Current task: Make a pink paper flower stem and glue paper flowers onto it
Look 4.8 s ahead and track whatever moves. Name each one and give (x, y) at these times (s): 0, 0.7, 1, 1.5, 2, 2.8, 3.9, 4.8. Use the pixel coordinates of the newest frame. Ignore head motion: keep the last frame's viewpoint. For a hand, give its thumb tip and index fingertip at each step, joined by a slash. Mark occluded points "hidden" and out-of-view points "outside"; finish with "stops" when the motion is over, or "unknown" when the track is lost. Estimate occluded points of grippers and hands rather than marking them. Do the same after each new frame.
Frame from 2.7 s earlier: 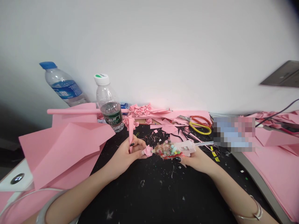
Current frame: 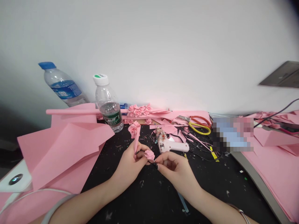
pink paper stem with flowers: (136, 138) (140, 141) (139, 139) (135, 138) (137, 137) (138, 137) (154, 150) (155, 152)
small pink paper flower: (149, 156) (153, 158) (158, 154) (158, 154) (157, 157) (164, 150) (163, 148) (161, 146)
left hand: (151, 154)/(143, 153) (153, 158)/(152, 156) (154, 156)/(150, 153) (152, 154)/(141, 154) (154, 155)/(144, 152) (147, 148)/(145, 154) (155, 157)/(154, 168) (160, 161)/(157, 169)
right hand: (157, 165)/(156, 163) (155, 161)/(156, 163) (160, 157)/(162, 160) (165, 156)/(162, 158) (164, 157)/(161, 158) (166, 152)/(167, 151) (169, 154)/(167, 156) (167, 156)/(160, 157)

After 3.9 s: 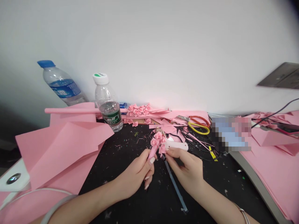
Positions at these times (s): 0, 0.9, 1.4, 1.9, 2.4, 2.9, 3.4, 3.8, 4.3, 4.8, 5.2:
pink paper stem with flowers: (154, 149) (154, 151) (154, 152) (154, 151) (155, 152) (153, 147) (153, 157) (153, 153) stops
small pink paper flower: (162, 147) (160, 146) (160, 146) (160, 145) (161, 145) (163, 143) (162, 157) stops
left hand: (155, 156)/(153, 167) (159, 161)/(156, 168) (157, 161)/(154, 170) (157, 161)/(158, 167) (157, 162)/(160, 158) (151, 152)/(154, 159) (150, 159)/(152, 168) (144, 158)/(155, 153) (139, 152)/(154, 148) (145, 144)/(143, 154) (145, 144)/(142, 154)
right hand: (169, 154)/(166, 156) (166, 155)/(159, 156) (165, 154)/(159, 154) (166, 153)/(163, 154) (166, 152)/(162, 154) (171, 148)/(169, 144) (161, 163)/(160, 146) (161, 162)/(158, 147) (162, 159)/(159, 148) (159, 159)/(157, 148) (159, 159)/(158, 148)

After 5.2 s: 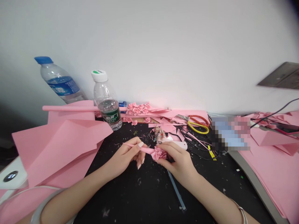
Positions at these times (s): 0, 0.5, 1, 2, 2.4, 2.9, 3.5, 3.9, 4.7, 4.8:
hot glue gun: (165, 138) (165, 138) (165, 138) (166, 142) (167, 140) (165, 150) (163, 152) stops
pink paper stem with flowers: (151, 151) (151, 152) (152, 152) (140, 154) stops
small pink paper flower: (160, 154) (159, 154) (160, 154) (145, 165) (145, 164) (145, 167) stops
left hand: (144, 142)/(141, 153) (144, 145)/(141, 155) (144, 145)/(142, 155) (136, 134)/(138, 146) (138, 137)/(140, 144) (142, 140)/(141, 145) stops
right hand: (157, 158)/(157, 147) (157, 158)/(156, 149) (158, 158)/(156, 151) (175, 149)/(170, 135) (174, 147)/(169, 135) (166, 156)/(173, 157) stops

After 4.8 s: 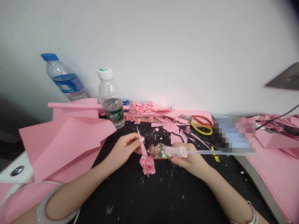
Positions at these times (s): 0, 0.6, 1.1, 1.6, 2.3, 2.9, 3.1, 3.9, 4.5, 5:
hot glue gun: (167, 152) (167, 144) (166, 141) stops
small pink paper flower: (148, 167) (145, 164) (145, 163) (145, 163) (149, 172) stops
small pink paper flower: (137, 121) (137, 121) (137, 121) (137, 120) (149, 155) (148, 160) stops
left hand: (145, 139)/(143, 145) (140, 133)/(139, 141) (141, 134)/(139, 142) (141, 133)/(139, 142) (147, 138)/(144, 147) (149, 140)/(146, 151) stops
right hand: (168, 157)/(179, 158) (180, 147)/(172, 137) (143, 119)/(140, 121) (141, 117)/(140, 120) (156, 151)/(153, 155) (155, 155)/(151, 159) stops

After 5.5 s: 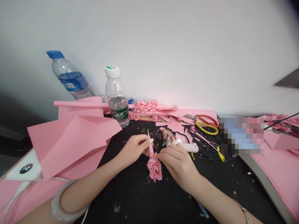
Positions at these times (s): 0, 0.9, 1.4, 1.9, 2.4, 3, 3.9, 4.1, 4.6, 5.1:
hot glue gun: (173, 141) (173, 141) (173, 141) (173, 141) (173, 141) (173, 144) (179, 146) (177, 147) (174, 149) (175, 149)
left hand: (155, 139)/(151, 149) (155, 140)/(151, 149) (155, 140)/(151, 150) (154, 140)/(151, 150) (154, 140)/(151, 149) (152, 137)/(147, 145) (152, 136)/(148, 143) (152, 136)/(149, 143) (153, 137)/(149, 145) (153, 138)/(149, 146)
right hand: (162, 156)/(156, 158) (162, 156)/(157, 159) (162, 156)/(157, 159) (162, 156)/(157, 159) (162, 157)/(156, 157) (188, 151)/(179, 137) (180, 154)/(175, 148) (178, 156)/(172, 149) (175, 157)/(175, 156) (175, 157)/(173, 155)

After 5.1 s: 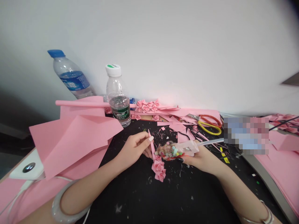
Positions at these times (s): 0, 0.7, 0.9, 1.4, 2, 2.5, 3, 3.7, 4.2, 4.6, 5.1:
hot glue gun: (177, 150) (178, 150) (177, 150) (180, 146) (170, 145) (172, 149) stops
pink paper stem with flowers: (155, 158) (155, 158) (155, 158) (154, 158) (152, 157) (153, 156) (153, 156) (155, 159) (155, 164) stops
small pink paper flower: (160, 174) (160, 174) (160, 174) (160, 175) (159, 174) (159, 174) (159, 174) (161, 177) (159, 182) stops
small pink paper flower: (138, 117) (138, 117) (138, 117) (138, 117) (138, 117) (138, 117) (138, 115) (160, 143) (155, 154) (153, 156) (152, 156)
right hand: (178, 158)/(175, 155) (178, 158)/(181, 159) (178, 157)/(179, 158) (180, 152)/(188, 155) (183, 147)/(173, 134) (147, 117)/(143, 119) (142, 115)/(140, 116) (165, 139)/(160, 143) (159, 151)/(157, 159) (157, 154)/(159, 160) (158, 155)/(158, 161)

